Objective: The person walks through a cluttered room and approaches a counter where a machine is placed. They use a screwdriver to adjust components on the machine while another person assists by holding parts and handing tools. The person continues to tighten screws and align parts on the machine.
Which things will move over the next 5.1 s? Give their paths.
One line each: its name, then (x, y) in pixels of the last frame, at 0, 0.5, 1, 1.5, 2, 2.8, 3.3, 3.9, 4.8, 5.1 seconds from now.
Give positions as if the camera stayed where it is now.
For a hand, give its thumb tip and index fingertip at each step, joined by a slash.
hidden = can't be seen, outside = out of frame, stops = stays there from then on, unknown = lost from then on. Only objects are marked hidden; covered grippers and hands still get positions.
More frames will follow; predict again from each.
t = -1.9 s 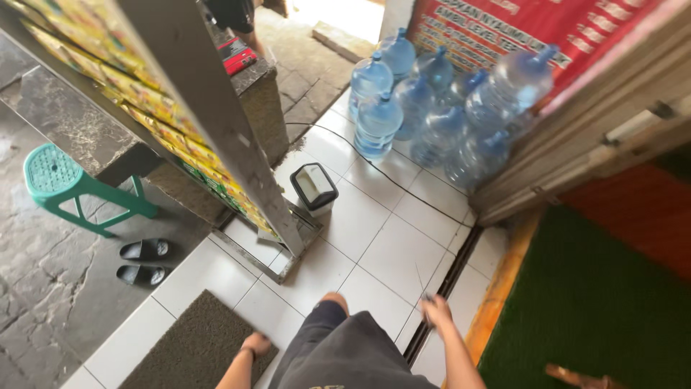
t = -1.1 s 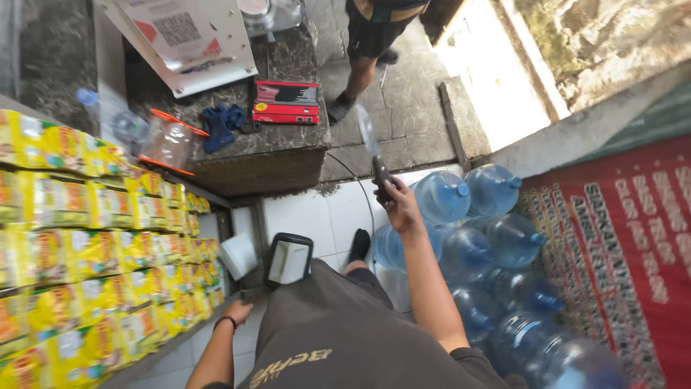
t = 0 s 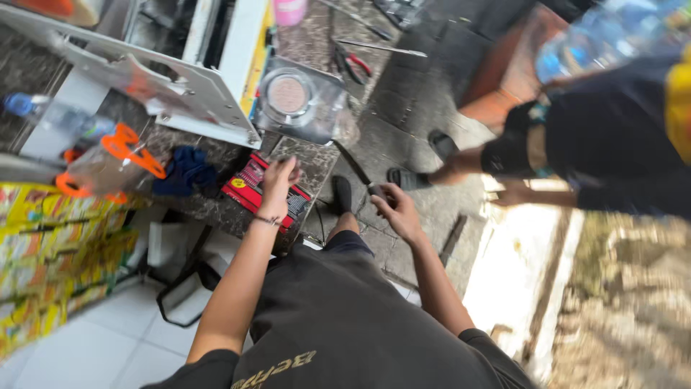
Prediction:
dark-handled knife: (363, 176) (346, 117) (337, 104) (323, 118) (303, 114) (305, 111) (299, 110) (300, 92) (297, 65) (298, 66)
clear plastic film sheet: (310, 108) (310, 108) (299, 100) (305, 110) (300, 109) (301, 112) (296, 111) (294, 106) (288, 100) (276, 95)
left hand: (290, 161)/(292, 161) (265, 138)/(274, 147) (264, 129)/(261, 128) (284, 128)/(290, 135) (281, 118)/(285, 124) (299, 125)/(301, 137) (292, 125)/(292, 137) (302, 119)/(282, 133) (295, 118)/(285, 129) (351, 119)/(330, 92)
right hand: (372, 197)/(373, 188) (358, 130)/(348, 111) (353, 113)/(339, 96) (343, 125)/(331, 112) (323, 122)/(313, 110) (320, 115)/(312, 110) (314, 112)/(305, 105) (318, 92)/(308, 90) (319, 58)/(302, 57) (316, 66)/(305, 54)

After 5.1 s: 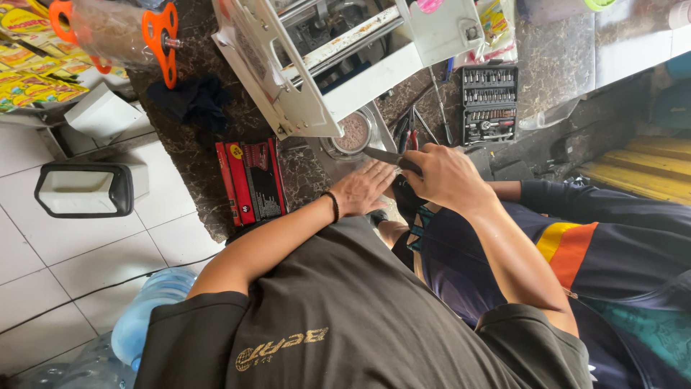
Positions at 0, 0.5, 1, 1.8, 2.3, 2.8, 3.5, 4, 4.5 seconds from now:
dark-handled knife: (395, 160) (397, 146) (399, 132) (392, 109) (397, 100) (372, 106) (362, 128) (350, 144) (311, 186)
left hand: (385, 206)/(389, 171) (380, 202)/(383, 159) (381, 202)/(386, 158) (381, 201)/(388, 157) (382, 202)/(388, 158) (385, 204)/(390, 159) (385, 203)/(390, 160) (382, 201)/(388, 160) (301, 206)/(294, 201)
right hand: (410, 175)/(408, 156) (410, 165)/(409, 149) (420, 152)/(410, 133) (418, 119)/(406, 109) (417, 111)/(405, 96) (394, 120)/(390, 110) (379, 146)/(367, 128) (384, 154)/(365, 142) (339, 205)/(335, 181)

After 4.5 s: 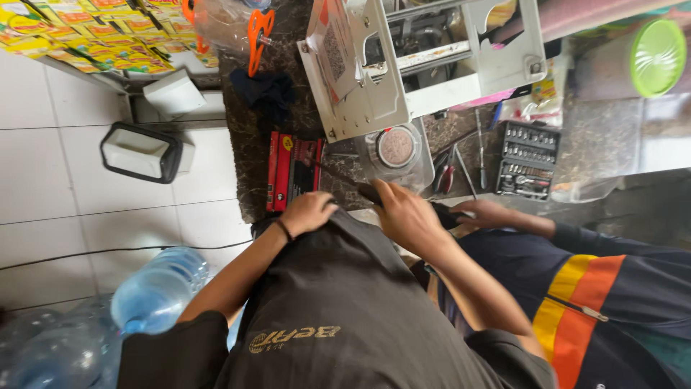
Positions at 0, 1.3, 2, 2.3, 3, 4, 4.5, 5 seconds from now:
dark-handled knife: (356, 185) (369, 205) (429, 186) (472, 160) (437, 180) stops
red and black cardboard box: (294, 173) (294, 173) (294, 173) (294, 173) (294, 173) (291, 176) (308, 192) (333, 216)
clear plastic film sheet: (394, 162) (387, 178) (428, 165) stops
left hand: (334, 209)/(328, 203) (363, 168)/(359, 175) (339, 173)/(338, 175) (328, 107)/(329, 100) (364, 94)/(351, 41) (274, 169)/(251, 167) (294, 180)/(280, 180) (277, 221)/(276, 206)
right hand: (377, 208)/(379, 186) (362, 205)/(367, 200) (417, 189)/(427, 187) (457, 173)/(460, 173) (525, 59)/(507, 48) (513, 63)/(503, 38) (367, 195)/(372, 185) (357, 238)/(354, 216)

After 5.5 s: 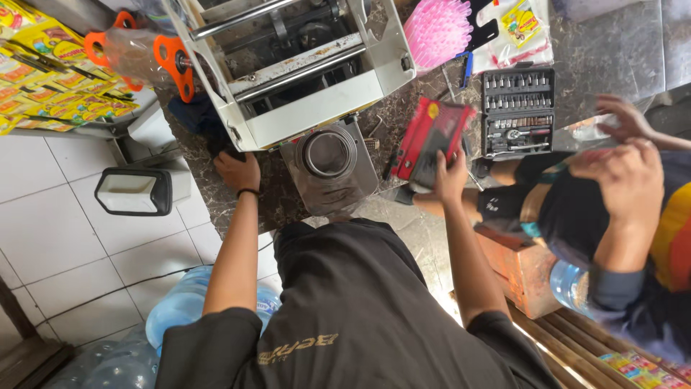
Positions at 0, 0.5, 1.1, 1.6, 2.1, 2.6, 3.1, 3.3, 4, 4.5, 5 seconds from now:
clear plastic film sheet: (335, 184) (335, 176) (328, 190) (308, 193) (307, 195) (315, 201) (331, 194) stops
metal lever with black grip: hidden hidden hidden hidden hidden hidden outside outside outside outside (385, 22)
left hand: (246, 146)/(224, 147) (346, 212)/(334, 191) (319, 201)/(318, 197) (292, 209)/(290, 209) (303, 220)/(299, 220) (300, 209)/(297, 208) (192, 90)/(197, 85) (195, 80)/(194, 68) (200, 114)/(198, 109) (187, 112)/(200, 102) (195, 101)/(207, 113)
right hand: (440, 155)/(455, 145) (335, 178)/(334, 137) (357, 158)/(361, 119) (315, 174)/(310, 142) (316, 182)/(305, 141) (316, 185)/(311, 146) outside outside outside outside (377, 59)/(391, 33)

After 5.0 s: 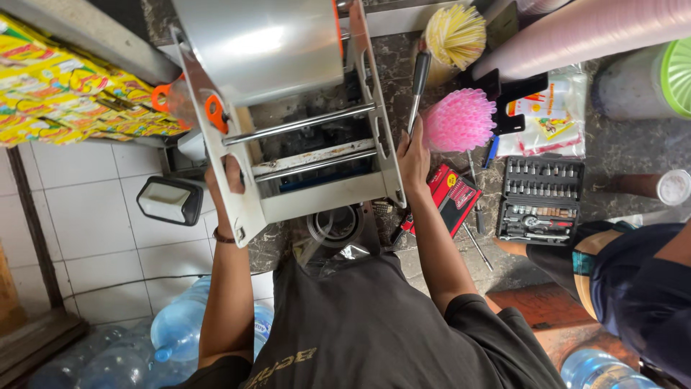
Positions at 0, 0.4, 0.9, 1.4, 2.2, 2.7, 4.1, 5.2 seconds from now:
metal lever with black grip: (416, 103) (397, 176) (395, 190) stops
left hand: (233, 155)/(241, 164) (239, 176)/(253, 174) (275, 215)/(280, 213) (293, 228)/(295, 229) (270, 200)/(251, 190) (277, 210)/(258, 199) (282, 205)/(264, 195) (278, 212)/(255, 199)
right hand: (404, 131)/(420, 111) (389, 132)/(399, 119) (398, 161)/(401, 162) (392, 206)/(395, 200) (409, 254)/(412, 253) (408, 253)/(412, 251) (406, 242)/(410, 242) (451, 253)/(453, 252)

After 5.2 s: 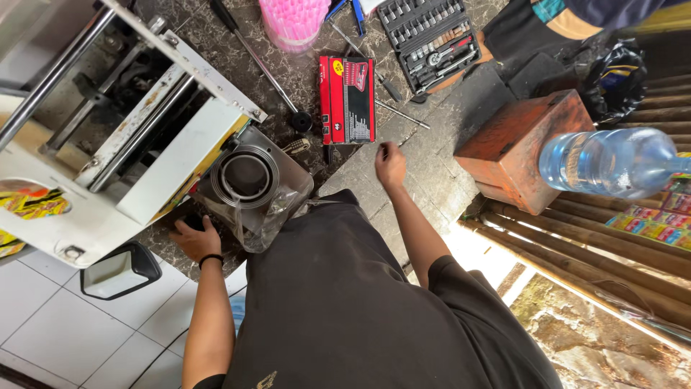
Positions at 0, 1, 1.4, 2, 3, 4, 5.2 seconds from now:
long screwdriver: (365, 61) (365, 61) (362, 57) (297, 103) (175, 93) (235, 42) (402, 66)
left hand: (205, 214)/(173, 218) (215, 227)/(180, 232) (211, 227)/(181, 233) (81, 253)/(32, 224) (211, 216)/(191, 219) (188, 212)/(182, 235) (176, 190)/(167, 225)
right hand: (378, 144)/(380, 142) (383, 80)/(385, 70) (384, 79)/(384, 68) (404, 142)/(398, 126) (297, 124)/(265, 104) (333, 60)/(321, 29) (473, 98)/(478, 73)

